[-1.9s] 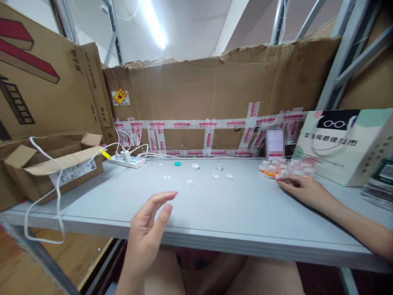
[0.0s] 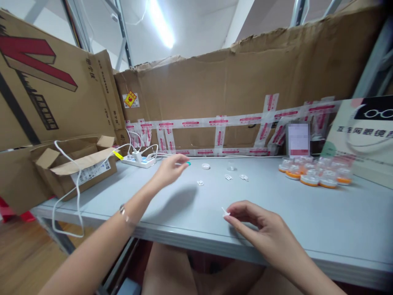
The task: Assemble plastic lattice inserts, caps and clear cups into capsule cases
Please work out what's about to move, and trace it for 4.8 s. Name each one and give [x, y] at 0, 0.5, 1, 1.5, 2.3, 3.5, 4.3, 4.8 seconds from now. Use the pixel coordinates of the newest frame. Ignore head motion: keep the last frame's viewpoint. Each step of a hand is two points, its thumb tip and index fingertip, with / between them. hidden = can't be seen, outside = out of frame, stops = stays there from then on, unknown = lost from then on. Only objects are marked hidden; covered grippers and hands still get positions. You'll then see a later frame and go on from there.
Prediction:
teal round cap: [189, 163] [190, 159] [217, 205] [206, 186] [215, 181] [207, 193] [212, 186] [220, 167]
white plastic spindle: [225, 213] [234, 207] [218, 205] [206, 186] [215, 179] [207, 190] [211, 184] [220, 164]
left hand: [190, 168]/[192, 165] [197, 158]/[196, 154] [220, 217]/[220, 194] [211, 195]/[213, 179] [160, 177]/[159, 178] [178, 176]/[181, 178] [207, 185]/[218, 183] [216, 172]/[221, 161]
right hand: [226, 218]/[227, 221] [233, 212]/[233, 209] [220, 213]/[218, 203] [208, 184]/[206, 179] [214, 177]/[216, 176] [210, 193]/[204, 187] [216, 184]/[211, 183] [225, 166]/[220, 164]

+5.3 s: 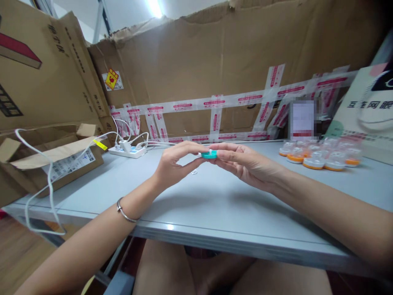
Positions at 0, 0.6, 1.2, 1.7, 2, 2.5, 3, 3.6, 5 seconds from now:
teal round cap: [209, 155] [210, 160] [211, 162] [213, 164] [215, 166] [212, 167] [211, 165] [207, 166] [205, 169]
white plastic spindle: [210, 152] [210, 156] [211, 158] [213, 160] [212, 161] [212, 162] [212, 164] [207, 166] [205, 167]
tiny white gear: [165, 167] [165, 167] [165, 167] [165, 167] [165, 167] [165, 167] [165, 167] [165, 166] [200, 167]
left hand: [205, 159]/[211, 154] [207, 166]/[211, 158] [208, 167]/[212, 161] [208, 169]/[214, 164] [208, 171]/[215, 168] [206, 174]/[212, 172] [179, 153]/[180, 151] [169, 165]/[167, 165] [196, 172]/[202, 170]
right hand: [215, 152]/[209, 150] [214, 155]/[209, 151] [214, 158]/[210, 152] [214, 159]/[212, 154] [213, 162]/[212, 155] [212, 165]/[211, 158] [213, 163]/[212, 157] [210, 169]/[205, 161] [209, 172]/[201, 162]

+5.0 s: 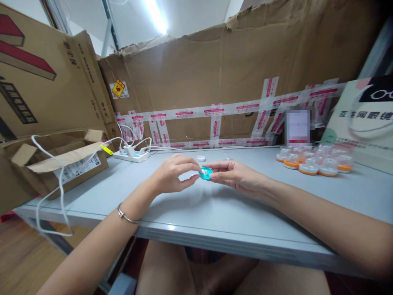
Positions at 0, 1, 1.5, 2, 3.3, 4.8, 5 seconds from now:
teal round cap: [206, 174] [205, 178] [206, 179] [204, 183] [205, 178] [202, 181] [199, 181]
white plastic spindle: [206, 172] [205, 177] [206, 177] hidden [206, 176] [202, 180] [200, 180]
tiny white gear: [201, 172] [202, 177] [203, 177] hidden hidden [198, 183] hidden
tiny white gear: hidden hidden [175, 167] [204, 177] [207, 176] [203, 177] [201, 179]
left hand: [198, 176]/[203, 174] [178, 170]/[175, 169] [181, 168]/[182, 167] [203, 178]/[202, 179] [187, 175]/[190, 176] [195, 187]/[199, 182] [198, 186]/[201, 182]
right hand: [210, 177]/[203, 167] [207, 183]/[203, 173] [207, 183]/[204, 170] [204, 178]/[205, 175] [206, 176]/[206, 173] [205, 178]/[202, 175] [204, 183]/[200, 177]

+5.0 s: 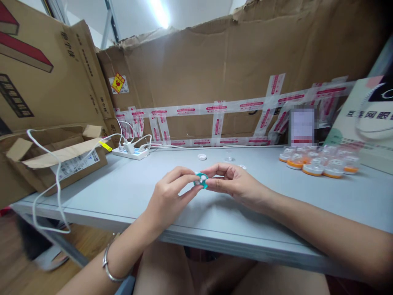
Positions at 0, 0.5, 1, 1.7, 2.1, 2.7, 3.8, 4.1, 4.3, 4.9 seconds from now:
teal round cap: [201, 180] [205, 180] [205, 180] [202, 184] [207, 171] [205, 175] [206, 178] [208, 176] stops
white plastic spindle: [202, 179] hidden hidden [203, 183] [207, 171] [205, 174] hidden hidden hidden hidden
tiny white gear: hidden hidden hidden [199, 185] [204, 172] [203, 176] hidden hidden hidden hidden
tiny white gear: [203, 178] hidden hidden [205, 181] [210, 170] [208, 173] hidden hidden hidden hidden
white round case body: [202, 157] [202, 157] [202, 157] [202, 157] [199, 155] [197, 166] [202, 176] [205, 174] stops
left hand: [199, 185]/[202, 182] [201, 182]/[204, 184] [200, 182]/[206, 184] [198, 191]/[203, 182] [205, 155]/[205, 151] [194, 165]/[204, 160] [204, 178]/[204, 176] [207, 177]/[205, 177] stops
right hand: [206, 182]/[202, 176] [205, 180]/[207, 178] [205, 180]/[207, 178] [204, 187]/[200, 176] [208, 175]/[206, 167] [205, 178]/[201, 171] [204, 184]/[203, 176] stops

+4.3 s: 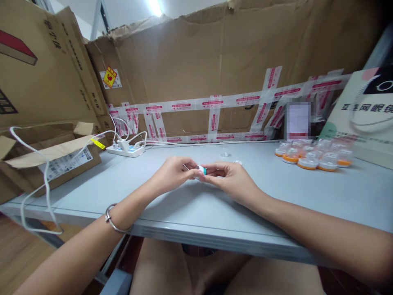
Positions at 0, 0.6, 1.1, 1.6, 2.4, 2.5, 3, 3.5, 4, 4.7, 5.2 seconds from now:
teal round cap: [204, 172] [205, 173] [206, 175] [206, 174] [203, 172] [201, 172] [197, 170] [203, 178] [202, 186] [199, 188] [199, 188]
white round case body: [201, 170] [202, 171] [203, 172] [202, 171] [200, 169] [198, 169] [198, 166] [200, 174] [199, 180] stops
white lattice insert frame: [238, 162] [238, 162] [238, 162] [238, 162] [238, 162] [238, 162] [238, 162] [238, 162] [237, 161] [236, 160] [215, 160]
left hand: [202, 172]/[200, 174] [204, 174]/[201, 175] [203, 177]/[203, 175] [202, 177]/[204, 175] [197, 175]/[201, 164] [196, 175]/[201, 165] [199, 168]/[199, 167] [201, 177]/[200, 173] [201, 189]/[202, 181] [185, 164]/[188, 164] [192, 171]/[197, 174]
right hand: [200, 177]/[197, 169] [203, 180]/[196, 172] [199, 182]/[195, 174] [203, 180]/[195, 172] [200, 178]/[197, 165] [201, 177]/[198, 162] [202, 168]/[201, 162] [199, 173]/[203, 172] [204, 168]/[208, 170] [234, 162]/[236, 161] [213, 165]/[214, 163]

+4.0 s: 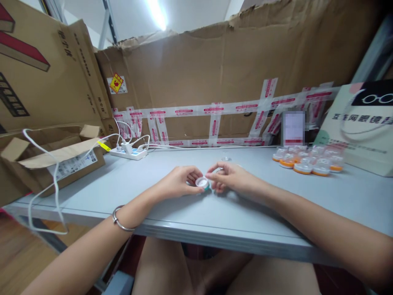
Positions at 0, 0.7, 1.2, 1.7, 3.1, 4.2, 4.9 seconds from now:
white lattice flap: hidden [192, 173] [193, 172] [189, 169] [205, 172] [227, 148] [220, 158]
white lattice flap: hidden [221, 168] [221, 168] hidden hidden [223, 163] [188, 172]
white lattice insert frame: [238, 165] [237, 164] [218, 164] [213, 168] [213, 169] [227, 147] [221, 158]
left hand: [204, 191]/[205, 183] [190, 166]/[192, 167] [196, 174]/[200, 177] [196, 175]/[196, 170] [212, 173]/[211, 170] [227, 166]/[225, 164] [182, 171]/[185, 175]
right hand: [207, 171]/[211, 173] [235, 165]/[236, 165] [215, 168]/[216, 166] [211, 172]/[212, 169] [211, 171]/[211, 170] [227, 147]/[227, 144] [220, 156]/[218, 155]

